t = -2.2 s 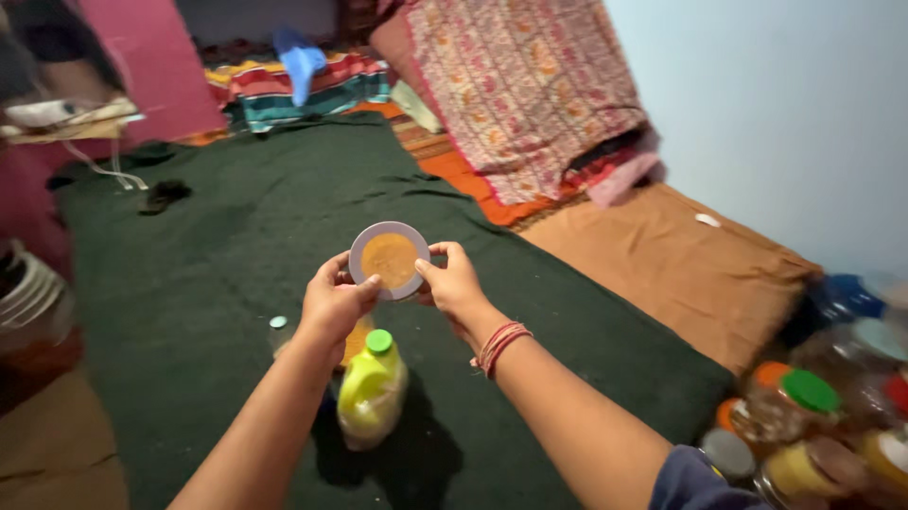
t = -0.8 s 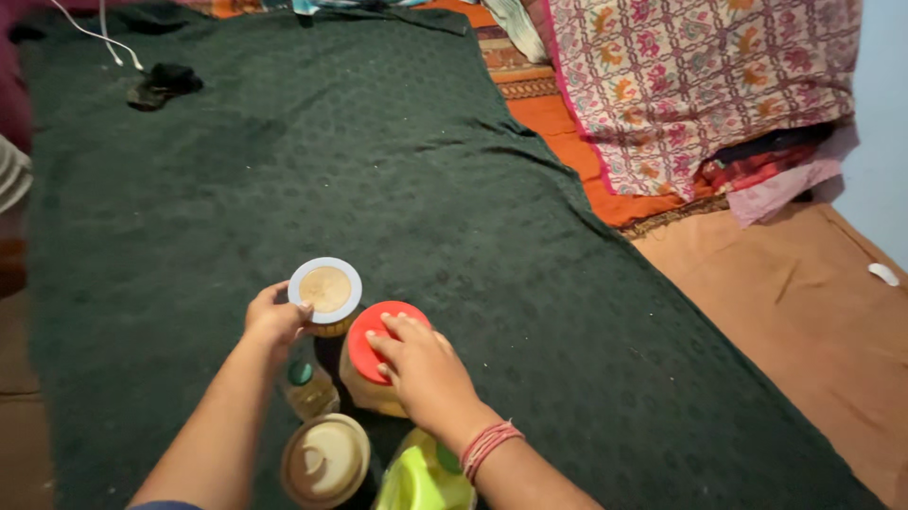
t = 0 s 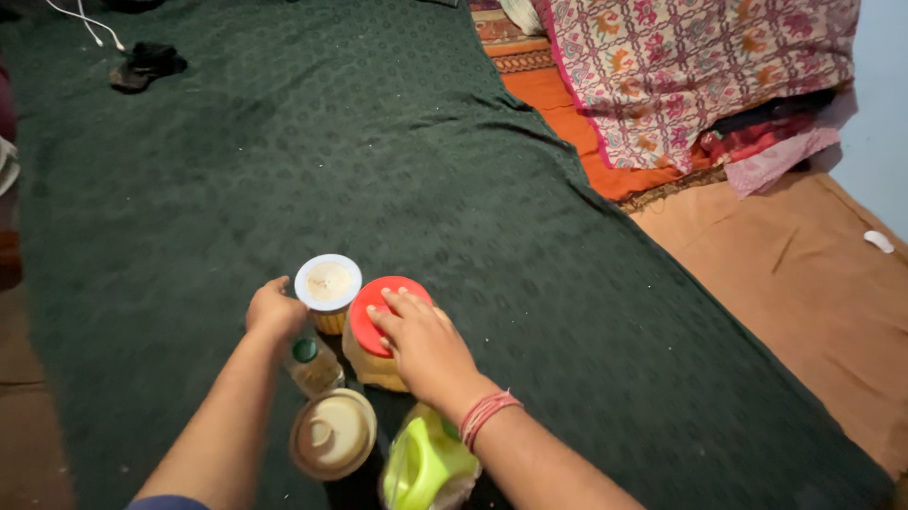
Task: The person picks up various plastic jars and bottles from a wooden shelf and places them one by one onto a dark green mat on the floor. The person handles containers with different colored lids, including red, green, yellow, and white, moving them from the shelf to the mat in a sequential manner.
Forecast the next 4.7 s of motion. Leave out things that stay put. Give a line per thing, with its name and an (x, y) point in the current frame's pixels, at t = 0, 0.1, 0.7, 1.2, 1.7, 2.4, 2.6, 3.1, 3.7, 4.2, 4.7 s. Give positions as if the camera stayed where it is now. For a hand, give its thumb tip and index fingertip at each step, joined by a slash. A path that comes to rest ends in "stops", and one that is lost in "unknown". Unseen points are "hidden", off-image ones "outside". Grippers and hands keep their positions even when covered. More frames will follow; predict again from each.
white-lidded jar with orange contents: (329, 292) (335, 314) stops
left hand: (306, 308)/(283, 278) (302, 298)/(284, 264) (402, 381)/(396, 321) outside/(522, 442) outside outside outside outside outside outside outside
right hand: (390, 342)/(374, 308) (395, 340)/(372, 309) (454, 436)/(434, 384) outside/(583, 503) outside outside outside outside outside outside outside

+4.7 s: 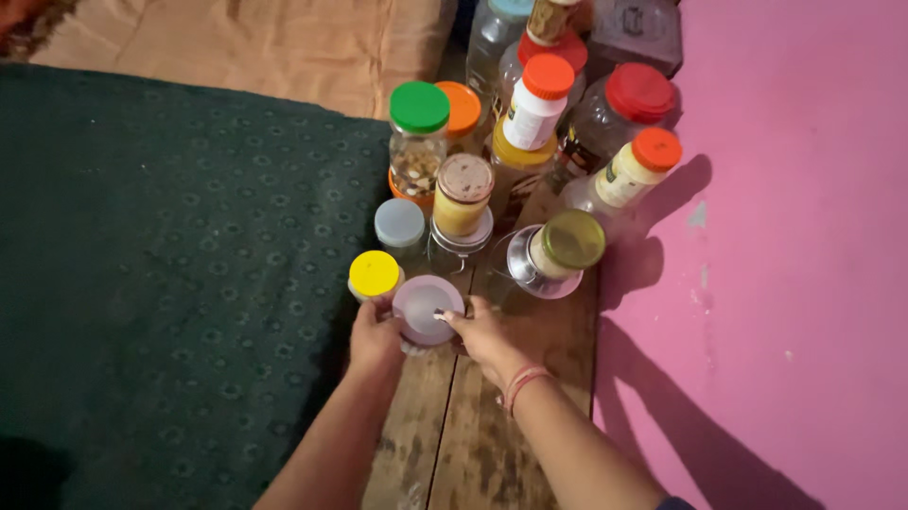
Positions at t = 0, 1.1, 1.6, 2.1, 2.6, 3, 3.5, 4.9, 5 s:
pink-lidded ribbed container: (427, 313) outside hidden hidden hidden hidden hidden outside outside
left hand: (401, 318)/(398, 299) outside unknown
right hand: (447, 315)/(450, 306) outside unknown

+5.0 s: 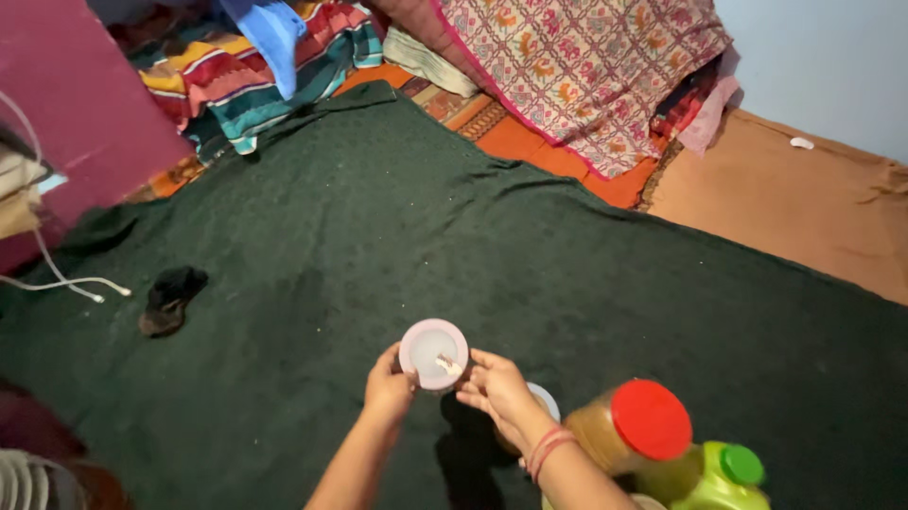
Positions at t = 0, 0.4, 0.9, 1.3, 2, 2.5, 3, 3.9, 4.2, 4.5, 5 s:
left hand: (417, 373)/(413, 340) (399, 380)/(393, 351) (418, 368)/(386, 335) (469, 392)/(455, 337) outside/(670, 496) outside outside outside outside outside outside
right hand: (471, 371)/(457, 353) (439, 380)/(442, 356) (457, 394)/(462, 369) (508, 407)/(504, 376) outside outside outside outside outside outside outside

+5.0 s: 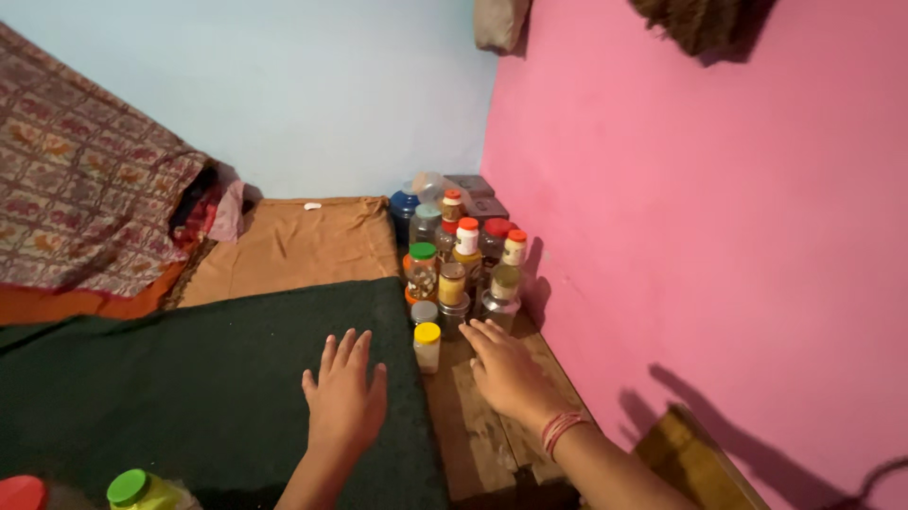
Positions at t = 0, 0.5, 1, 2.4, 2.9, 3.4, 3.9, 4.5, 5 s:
yellow-lidded plastic jar: (427, 347) (427, 347) (427, 347) (443, 346) (466, 311) (409, 315) (302, 366) (14, 462) outside
left hand: (379, 369)/(364, 334) (406, 340)/(398, 316) (431, 355)/(425, 339) (453, 350)/(435, 330) (459, 327)/(449, 273) (411, 347)/(391, 286) (318, 407)/(266, 336) (25, 494)/outside outside
right hand: (475, 362)/(465, 325) (471, 321)/(460, 299) (455, 341)/(449, 326) (470, 376)/(470, 346) (466, 327)/(465, 290) (420, 339)/(402, 287) (345, 384)/(308, 353) outside/(49, 402) outside

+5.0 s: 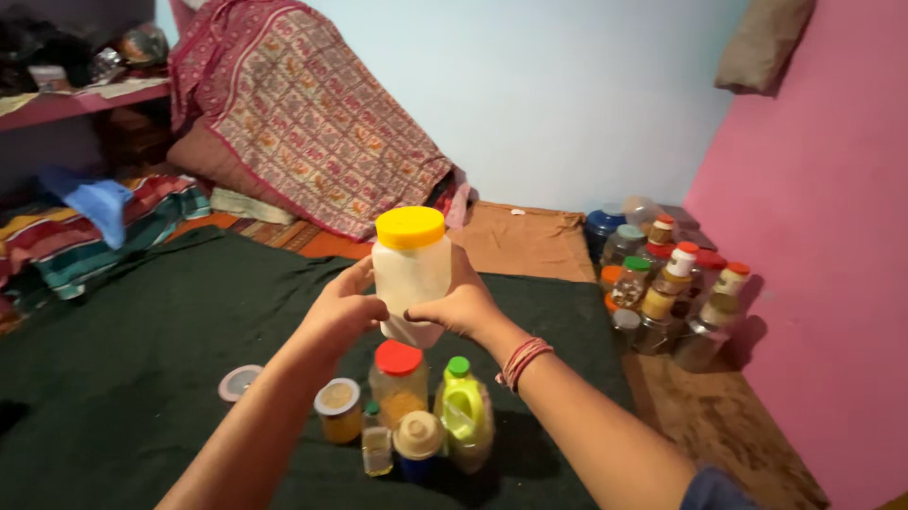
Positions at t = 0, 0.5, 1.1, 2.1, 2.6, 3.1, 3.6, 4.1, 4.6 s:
yellow-lidded plastic jar: (411, 275) (238, 277) (162, 306) (223, 380) (231, 389) (216, 371) (225, 364) stops
left hand: (386, 312)/(393, 255) (189, 302)/(212, 263) (114, 291)/(137, 286) (194, 338)/(205, 358) (194, 362)/(214, 368) (193, 342)/(204, 336) (199, 343)/(207, 312) (282, 385)/(285, 335) (400, 372)/(394, 320)
right hand: (407, 312)/(426, 242) (219, 313)/(244, 247) (142, 329)/(169, 280) (211, 366)/(223, 354) (225, 373)/(236, 361) (214, 359)/(219, 345) (207, 332)/(207, 311) (295, 380)/(289, 350) (442, 395)/(426, 349)

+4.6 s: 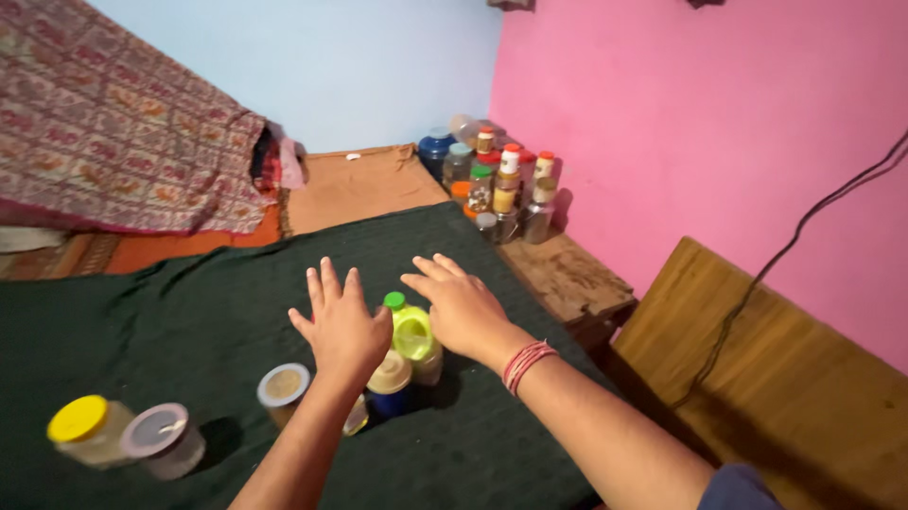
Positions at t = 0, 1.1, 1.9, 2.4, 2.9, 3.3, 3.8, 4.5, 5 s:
left hand: (381, 312)/(350, 271) (515, 185)/(484, 151) (550, 164)/(525, 134) (529, 165)/(508, 139) (516, 168)/(499, 150) (518, 161)/(500, 142) (516, 173)/(500, 160) (512, 186)/(500, 173) (508, 192)/(496, 180)
right hand: (440, 305)/(405, 276) (562, 189)/(536, 161) (606, 180)/(579, 155) (586, 176)/(560, 159) (556, 167)/(541, 152) (555, 151)/(548, 135) (540, 167)/(536, 152) (511, 187)/(512, 170) (511, 193)/(516, 179)

